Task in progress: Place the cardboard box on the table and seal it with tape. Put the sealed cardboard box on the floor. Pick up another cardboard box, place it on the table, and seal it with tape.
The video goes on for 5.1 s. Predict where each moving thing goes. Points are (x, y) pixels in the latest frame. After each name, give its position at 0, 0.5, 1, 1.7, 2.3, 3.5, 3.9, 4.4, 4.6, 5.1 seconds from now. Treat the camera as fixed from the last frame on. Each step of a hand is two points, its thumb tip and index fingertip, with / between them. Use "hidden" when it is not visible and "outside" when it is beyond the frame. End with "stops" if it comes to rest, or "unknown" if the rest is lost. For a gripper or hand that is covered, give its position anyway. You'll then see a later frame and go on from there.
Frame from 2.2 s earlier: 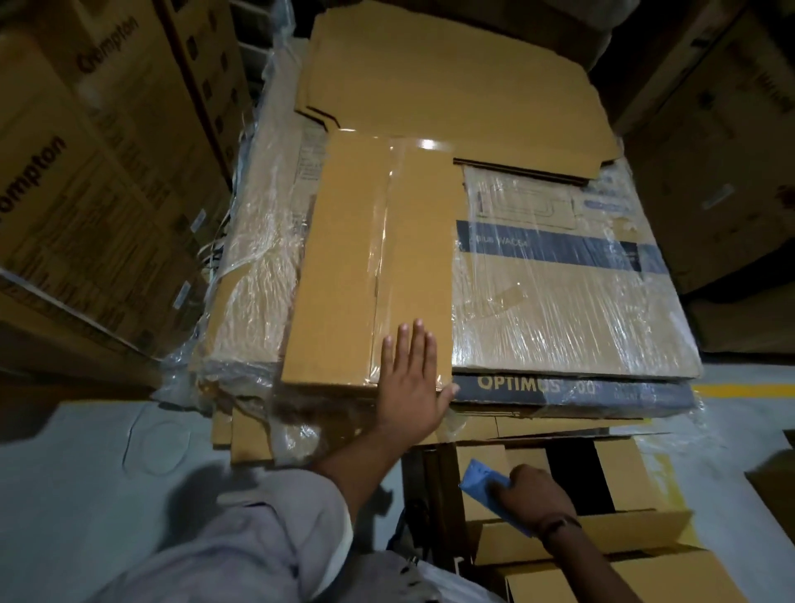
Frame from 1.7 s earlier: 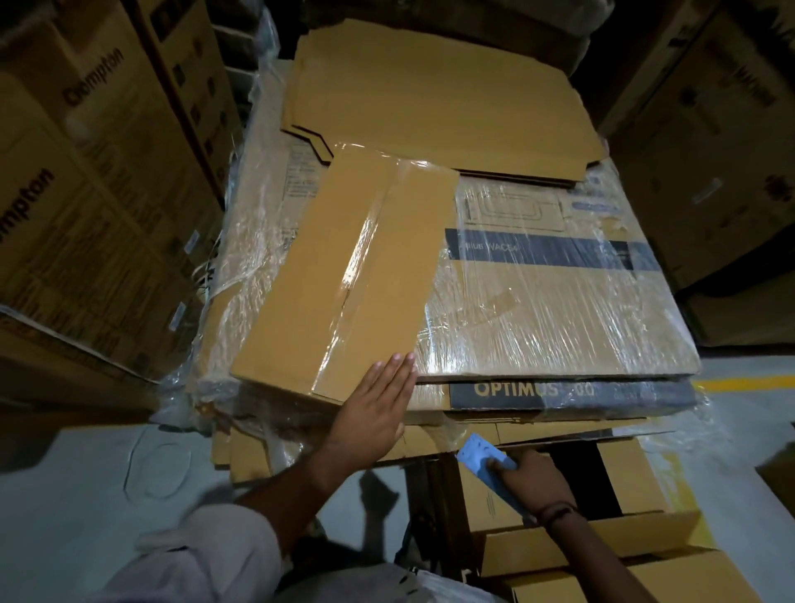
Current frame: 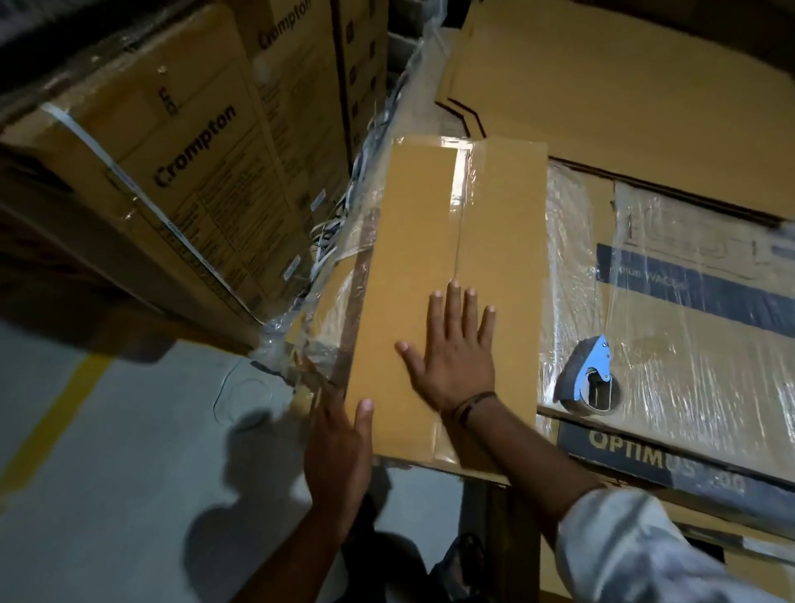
brown cardboard box: (450, 298) (289, 368) outside (124, 581) (163, 485) stops
brown cardboard box: (708, 557) hidden hidden hidden hidden outside outside outside outside (562, 300)
left hand: (366, 397)/(345, 396) (350, 404)/(342, 385) (162, 564)/(164, 581) (216, 575)/(211, 572) (310, 511)/(320, 508) (627, 531)/(644, 509) (650, 547)/(653, 538) unknown

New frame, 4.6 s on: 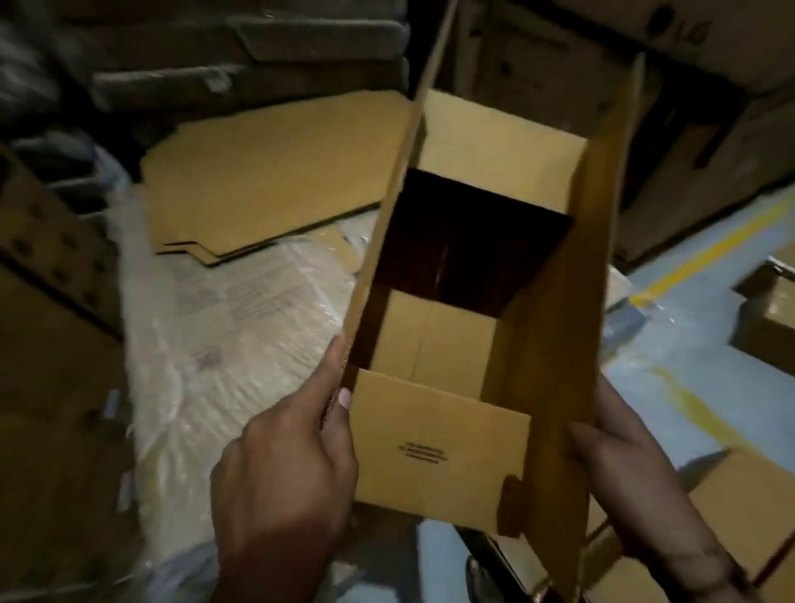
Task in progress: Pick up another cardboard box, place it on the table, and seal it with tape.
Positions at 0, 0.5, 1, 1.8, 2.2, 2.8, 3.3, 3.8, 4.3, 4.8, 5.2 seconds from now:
blue tape dispenser: (412, 371) (412, 371) (412, 371) (405, 362) (439, 338) (393, 350) (360, 398) (350, 420) (354, 417) (336, 406) (322, 411)
brown cardboard box: (478, 311) (297, 386) (321, 405) (316, 411) (342, 423) (434, 378) (421, 387) stops
left hand: (355, 388)/(354, 314) (382, 511)/(291, 466) (305, 402)/(269, 372) (261, 336)/(213, 279) (242, 367)/(176, 342) (311, 419)/(265, 450) (284, 430)/(289, 406) (294, 430)/(317, 411) (309, 442)/(317, 446) (289, 441)/(290, 452) (236, 476)/(245, 483)
right hand: (557, 427)/(542, 348) (368, 411)/(343, 360) (342, 447)/(335, 400) (403, 371)/(419, 380) (445, 344)/(447, 343) (414, 362)/(397, 347) (391, 418)/(360, 405) (353, 430)/(355, 409) (353, 423)/(355, 413) (327, 404)/(343, 404) (312, 406)/(329, 402)

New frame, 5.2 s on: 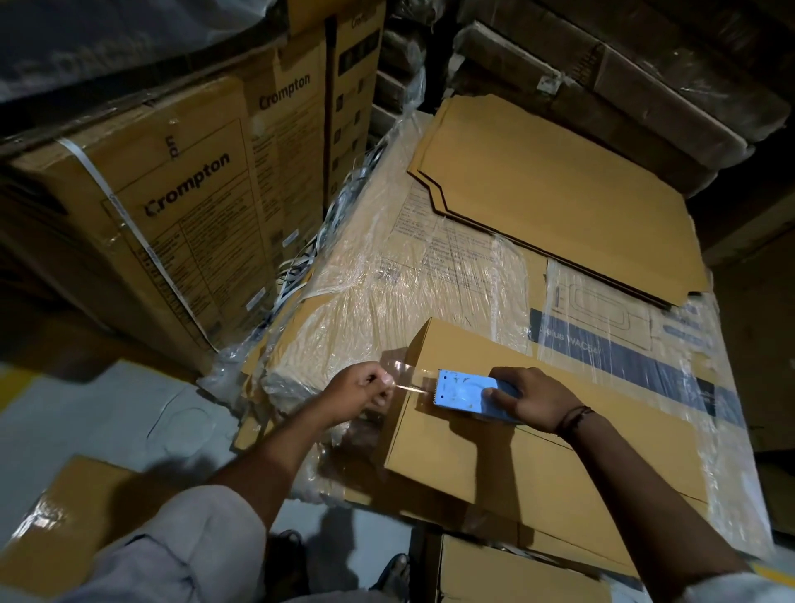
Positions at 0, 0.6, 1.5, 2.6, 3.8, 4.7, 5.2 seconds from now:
blue tape dispenser: (475, 394) (467, 398) (467, 401) (554, 461) outside outside outside
brown cardboard box: (547, 445) (547, 445) (554, 440) (525, 482) (502, 457) (491, 411) (495, 405)
left hand: (388, 377)/(390, 387) (388, 385)/(393, 397) (426, 374)/(425, 390) (421, 356)/(420, 364) (423, 356)/(403, 367) (482, 333)/(453, 302) (610, 586)/(573, 486)
right hand: (486, 388)/(495, 396) (476, 391)/(483, 391) (477, 390)/(487, 389) (571, 461)/(581, 476) outside (640, 597)/outside outside

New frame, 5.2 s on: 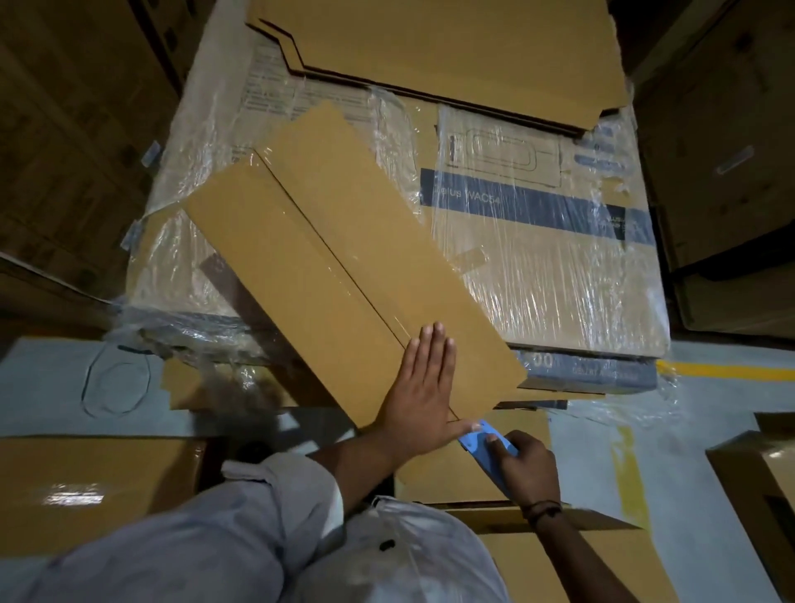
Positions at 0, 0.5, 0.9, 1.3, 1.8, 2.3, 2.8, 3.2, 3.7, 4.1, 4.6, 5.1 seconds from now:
blue tape dispenser: (488, 450) (389, 331) (385, 337) (386, 330) (374, 354) (343, 406) (290, 449) (273, 460) (262, 465) (277, 397) (352, 288) (364, 270)
brown cardboard box: (354, 280) (324, 165) (322, 164) (321, 162) (314, 161) (306, 152) stops
left hand: (479, 418)/(441, 339) (391, 284)/(381, 227) (361, 291)/(388, 261) (351, 297)/(389, 262) (328, 296)/(366, 255) (296, 345)/(329, 363) (266, 394)/(295, 405) (247, 415)/(278, 413) (238, 424)/(265, 423) (233, 360)/(235, 352) (232, 286)/(233, 276) (224, 283)/(222, 277)
right hand: (490, 435)/(496, 457) (397, 325)/(400, 349) (392, 332)/(390, 347) (394, 326)/(401, 341) (383, 349)/(396, 364) (356, 400)/(384, 419) (303, 439)/(334, 454) (286, 448)/(313, 464) (271, 456)/(305, 463) (291, 390)/(320, 398) (365, 275)/(387, 283) (373, 257)/(395, 258)

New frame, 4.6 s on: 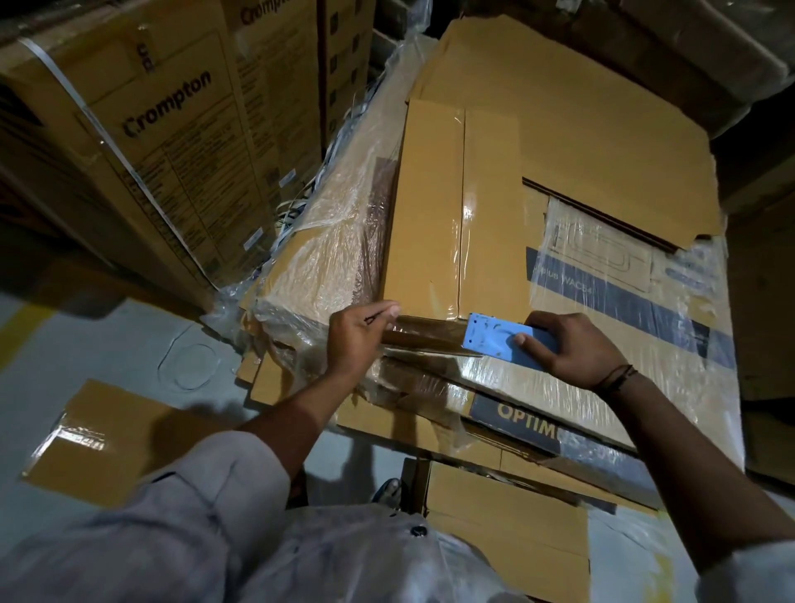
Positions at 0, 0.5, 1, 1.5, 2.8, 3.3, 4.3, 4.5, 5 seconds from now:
blue tape dispenser: (507, 341) (503, 328) (497, 330) (499, 329) (559, 349) (558, 347) (555, 358) stops
left hand: (393, 312)/(393, 304) (386, 307)/(382, 301) (385, 307)/(367, 315) (349, 288)/(317, 296) (452, 330)/(457, 287) (444, 331)/(451, 290) (445, 334)/(455, 290) (429, 329)/(420, 276) (384, 263)/(380, 265)
right hand: (521, 333)/(531, 344) (512, 318)/(527, 324) (506, 321)/(522, 326) (509, 321)/(523, 324) (571, 344)/(584, 347) (551, 360)/(561, 366) (479, 334)/(493, 295) (479, 331)/(525, 292) (518, 303)/(494, 309)

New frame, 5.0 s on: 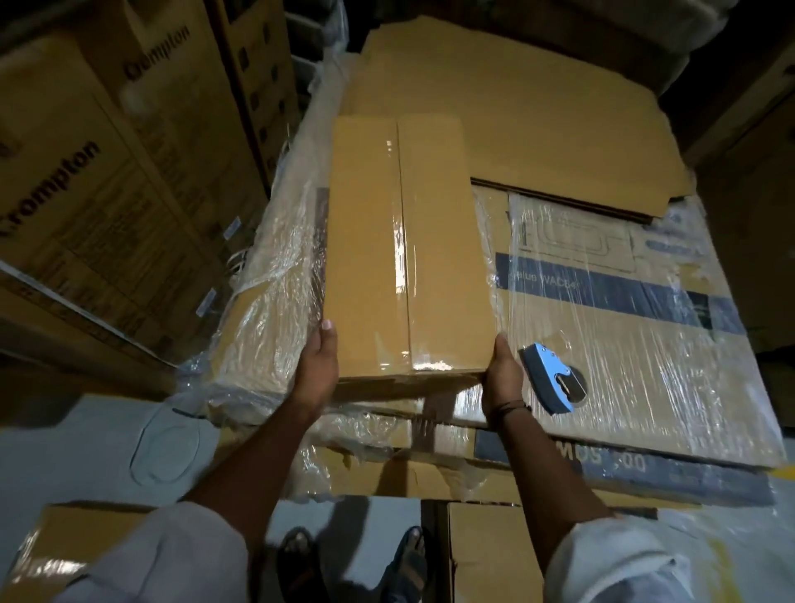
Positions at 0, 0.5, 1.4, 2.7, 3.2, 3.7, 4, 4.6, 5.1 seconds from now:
blue tape dispenser: (553, 378) (553, 378) (553, 378) (554, 370) (552, 380) (576, 467) (544, 522) (413, 559) (494, 439)
brown cardboard box: (405, 249) (338, 335) (348, 307) (405, 269) stops
left hand: (331, 321)/(331, 320) (174, 419)/(187, 437) (306, 330)/(271, 310) (342, 443)/(350, 445) (418, 474)/(424, 469) (501, 451)/(532, 414) (485, 516)/(520, 505) (340, 501)/(346, 490) (275, 400)/(277, 387)
right hand: (496, 331)/(472, 340) (430, 321)/(459, 323) (392, 441)/(391, 454) (552, 390)/(554, 389) (563, 411)/(563, 397) (605, 500)/(603, 484) (574, 565)/(569, 535) outside/(446, 550) (518, 458)/(524, 436)

